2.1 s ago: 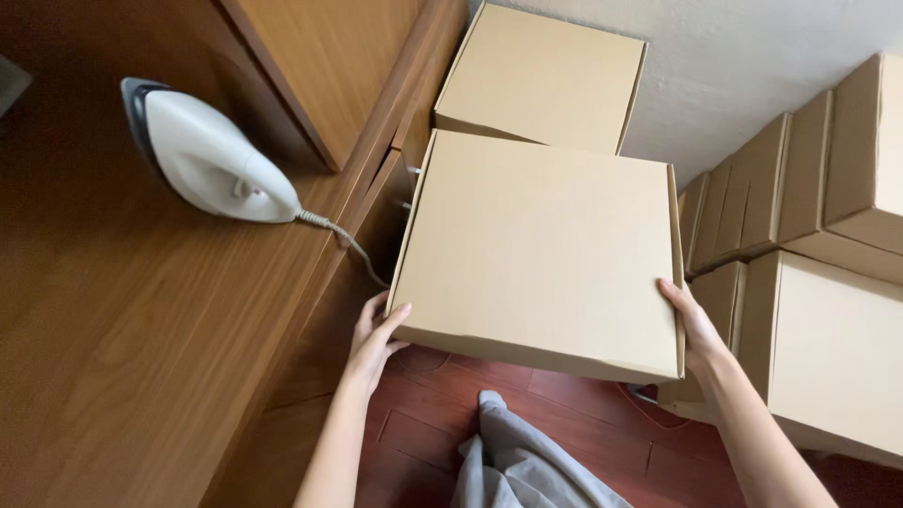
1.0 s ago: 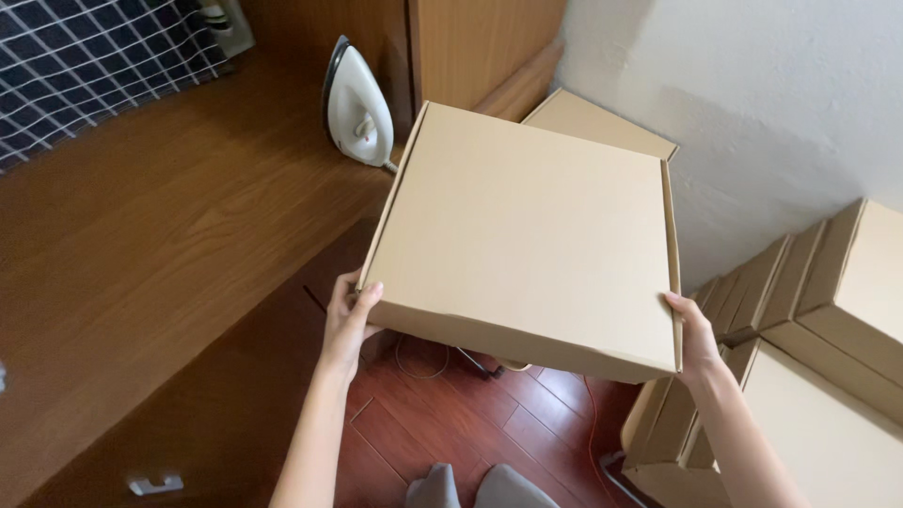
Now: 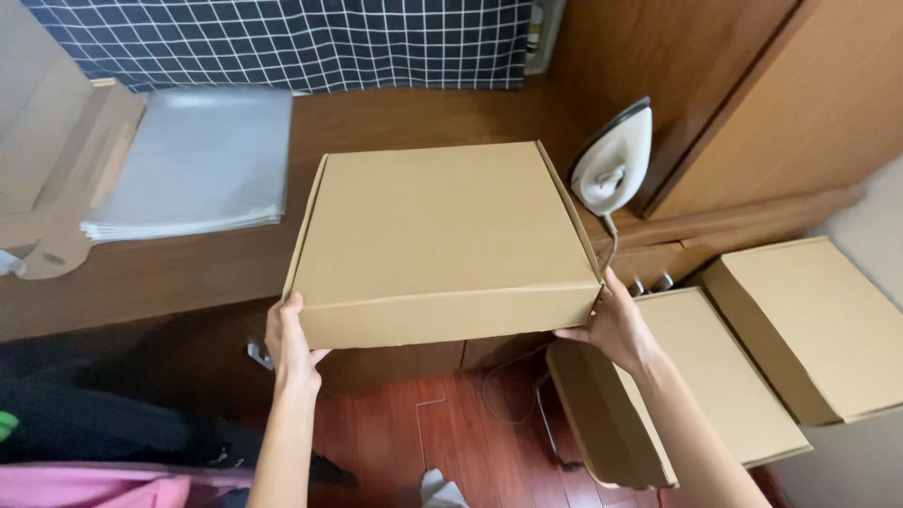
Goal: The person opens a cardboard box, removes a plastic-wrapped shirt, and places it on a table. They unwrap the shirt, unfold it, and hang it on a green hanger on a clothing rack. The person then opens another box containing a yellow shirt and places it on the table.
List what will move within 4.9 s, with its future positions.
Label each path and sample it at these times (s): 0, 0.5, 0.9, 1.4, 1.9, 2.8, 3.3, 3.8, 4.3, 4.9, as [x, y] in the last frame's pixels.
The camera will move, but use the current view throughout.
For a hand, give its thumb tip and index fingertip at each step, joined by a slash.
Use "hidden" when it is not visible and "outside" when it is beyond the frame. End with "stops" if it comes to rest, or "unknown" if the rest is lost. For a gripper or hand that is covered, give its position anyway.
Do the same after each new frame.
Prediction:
brown cardboard box: [440, 243] [431, 206] [424, 188] [422, 161] [423, 156] [428, 169] [428, 171] [427, 166] stops
left hand: [296, 291]/[296, 295] [299, 221]/[297, 232] [307, 192]/[303, 205] [324, 163]/[324, 191] [327, 169]/[323, 187] [330, 168]/[325, 189] [332, 171]/[315, 192] [325, 156]/[300, 168] [317, 151]/[305, 164] [289, 116]/[302, 130]
right hand: [610, 262]/[572, 273] [542, 212]/[535, 225] [527, 178]/[521, 193] [516, 132]/[518, 155] [501, 136]/[506, 156] [502, 151]/[519, 178] [504, 158]/[517, 189] [502, 151]/[499, 175] [504, 138]/[499, 173] [530, 104]/[502, 135]

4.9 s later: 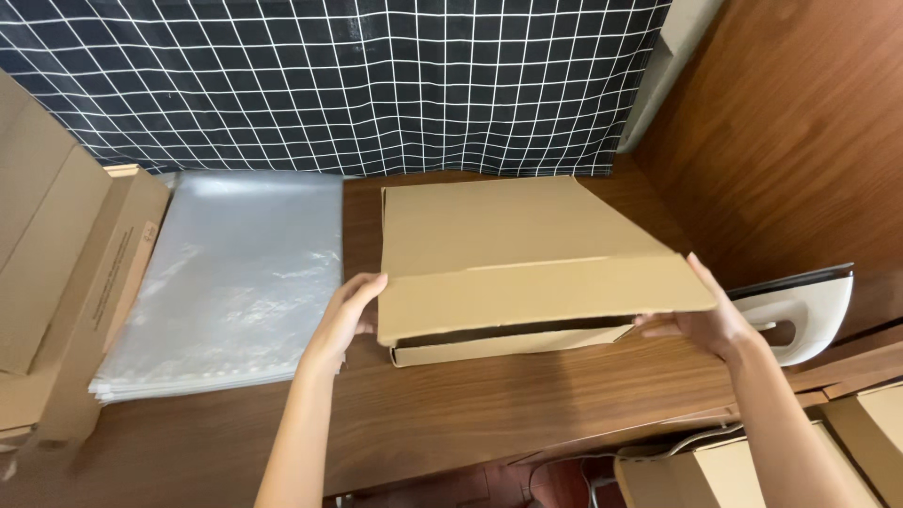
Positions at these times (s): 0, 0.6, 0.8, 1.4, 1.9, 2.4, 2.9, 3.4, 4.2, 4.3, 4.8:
brown cardboard box: [508, 271] [507, 255] [505, 246] [494, 216] [488, 224] stops
plastic-wrapped white shirt: hidden [494, 260] [494, 260] [494, 260] [494, 260] [489, 281] [489, 281] [486, 284] stops
left hand: [384, 278]/[395, 287] [359, 220]/[361, 197] [368, 177]/[366, 152] [371, 129]/[355, 103] [390, 204]/[368, 173] [430, 293]/[399, 285] [429, 296]/[400, 287] [425, 289]/[407, 289] [422, 289]/[424, 292] [420, 291]/[422, 294] [410, 288]/[419, 287]
right hand: [689, 254]/[638, 279] [706, 186]/[665, 208] [698, 162]/[660, 151] [637, 113]/[650, 86] [607, 211]/[609, 186] [555, 278]/[572, 264] [548, 278]/[567, 266] [548, 269]/[569, 265] [551, 280]/[559, 278] [547, 280]/[560, 277] [558, 280]/[561, 285]

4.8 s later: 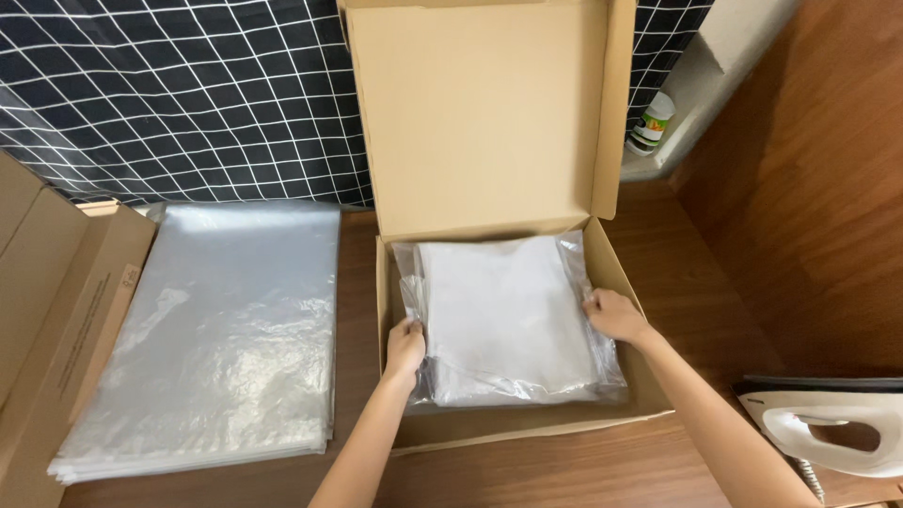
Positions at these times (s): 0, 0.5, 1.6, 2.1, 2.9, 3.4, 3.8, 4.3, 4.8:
plastic-wrapped white shirt: [504, 320] [491, 286] [240, 299] [248, 284] [231, 280] stops
left hand: [417, 323]/[427, 321] [368, 297]/[375, 289] [129, 312]/[140, 310] [155, 295]/[163, 295] [273, 264]/[270, 244] [358, 248]/[348, 223] [398, 221]/[361, 193] [420, 221]/[379, 186] [413, 238]/[369, 197]
right hand: [586, 308]/[588, 312] [608, 251]/[601, 253] [331, 270]/[336, 267] [329, 273]/[336, 266] [384, 251]/[374, 245] [585, 226]/[574, 219] [639, 184]/[657, 161] [614, 191]/[638, 166] [627, 204]/[641, 180]

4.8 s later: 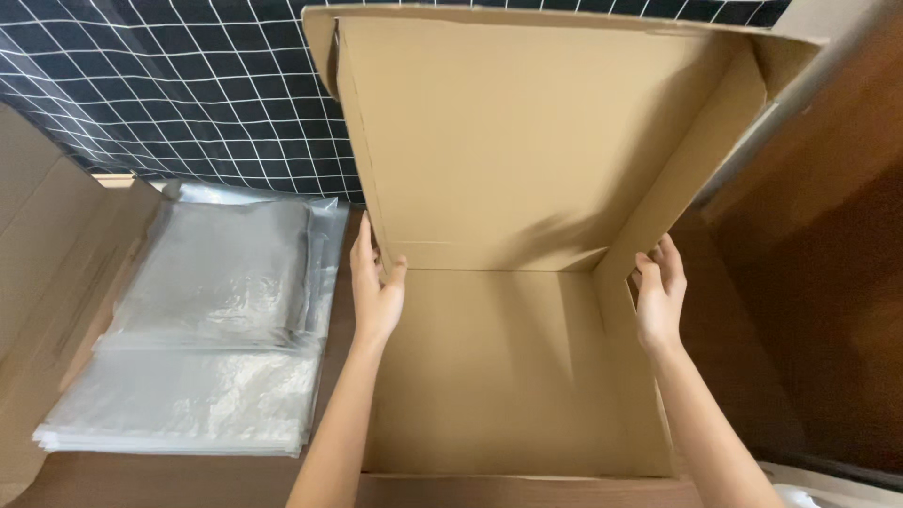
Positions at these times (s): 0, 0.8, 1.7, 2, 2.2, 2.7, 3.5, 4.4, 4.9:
brown cardboard box: [511, 275] [516, 353] [508, 383] [512, 379] [515, 376] [516, 372] [555, 408] [554, 389] [547, 379]
left hand: [402, 260]/[360, 213] [331, 315]/[303, 256] [324, 492]/[340, 451] outside/[359, 481] outside/[371, 499] outside outside/[326, 478] outside/[313, 456] outside/[328, 447]
right hand: [635, 253]/[656, 227] [763, 329]/[775, 295] outside/[714, 468] outside/[697, 483] outside/[695, 484] [706, 505]/[685, 477] outside/[845, 428] [841, 503]/[826, 412] [783, 485]/[807, 419]

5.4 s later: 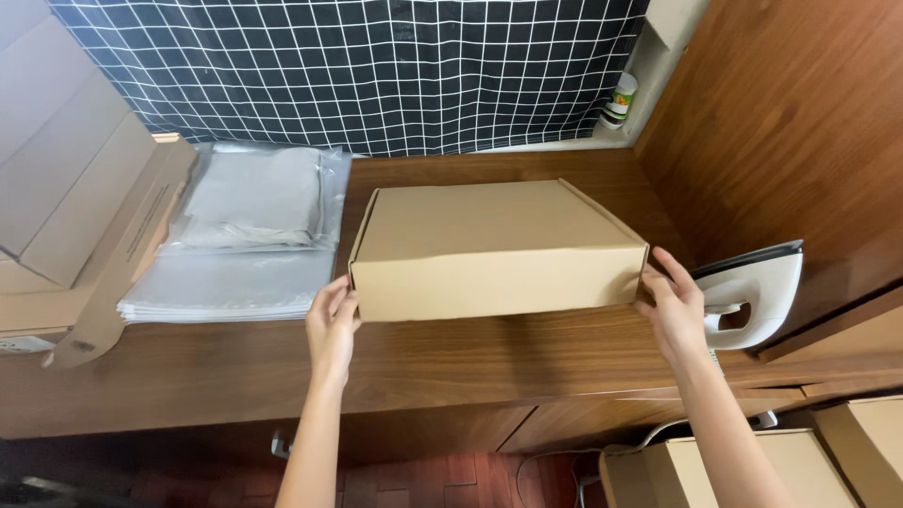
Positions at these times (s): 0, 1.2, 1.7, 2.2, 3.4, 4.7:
brown cardboard box: [491, 251] [475, 258] [476, 237] [509, 278] outside [803, 457]
left hand: [355, 295]/[348, 276] [390, 336]/[377, 334] [356, 376]/[348, 355] [310, 479]/[316, 434] outside outside/[690, 460]
right hand: [645, 278]/[658, 249] [624, 302]/[616, 292] [649, 331]/[634, 308] [685, 476]/[674, 437] outside outside

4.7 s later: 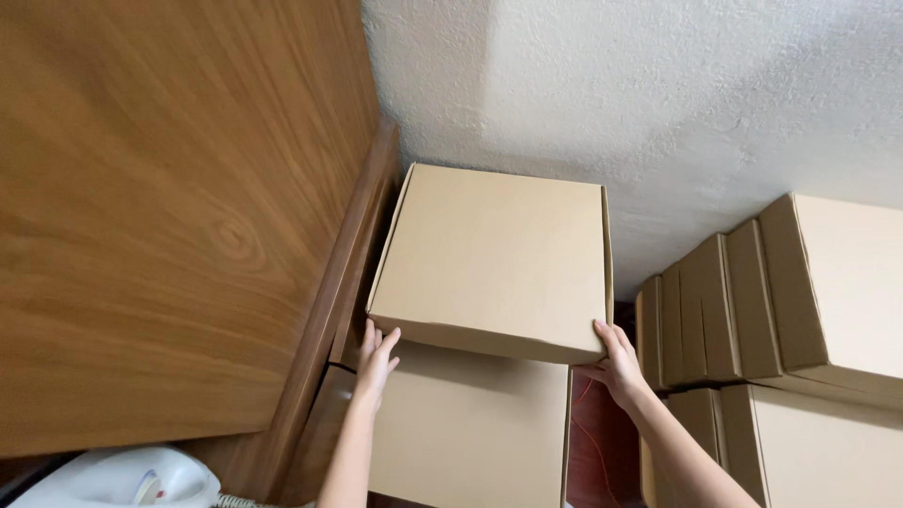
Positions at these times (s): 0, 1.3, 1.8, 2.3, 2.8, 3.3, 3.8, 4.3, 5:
brown cardboard box: [494, 262] [575, 213] [575, 213] [575, 213] [575, 213] [575, 213] [575, 213] [575, 213] hidden
left hand: [398, 328]/[368, 322] [386, 332]/[379, 313] [388, 274]/[398, 290] [460, 248]/[465, 283] [422, 318]/[433, 345] [263, 396]/[276, 411] outside/[29, 487] outside outside
right hand: [596, 320]/[596, 323] [587, 285]/[585, 285] [646, 259]/[635, 291] [760, 343]/[751, 374] [691, 329]/[691, 364] [518, 316]/[514, 331] [325, 311]/[326, 337] [201, 331]/[204, 355] [64, 301]/[65, 312]

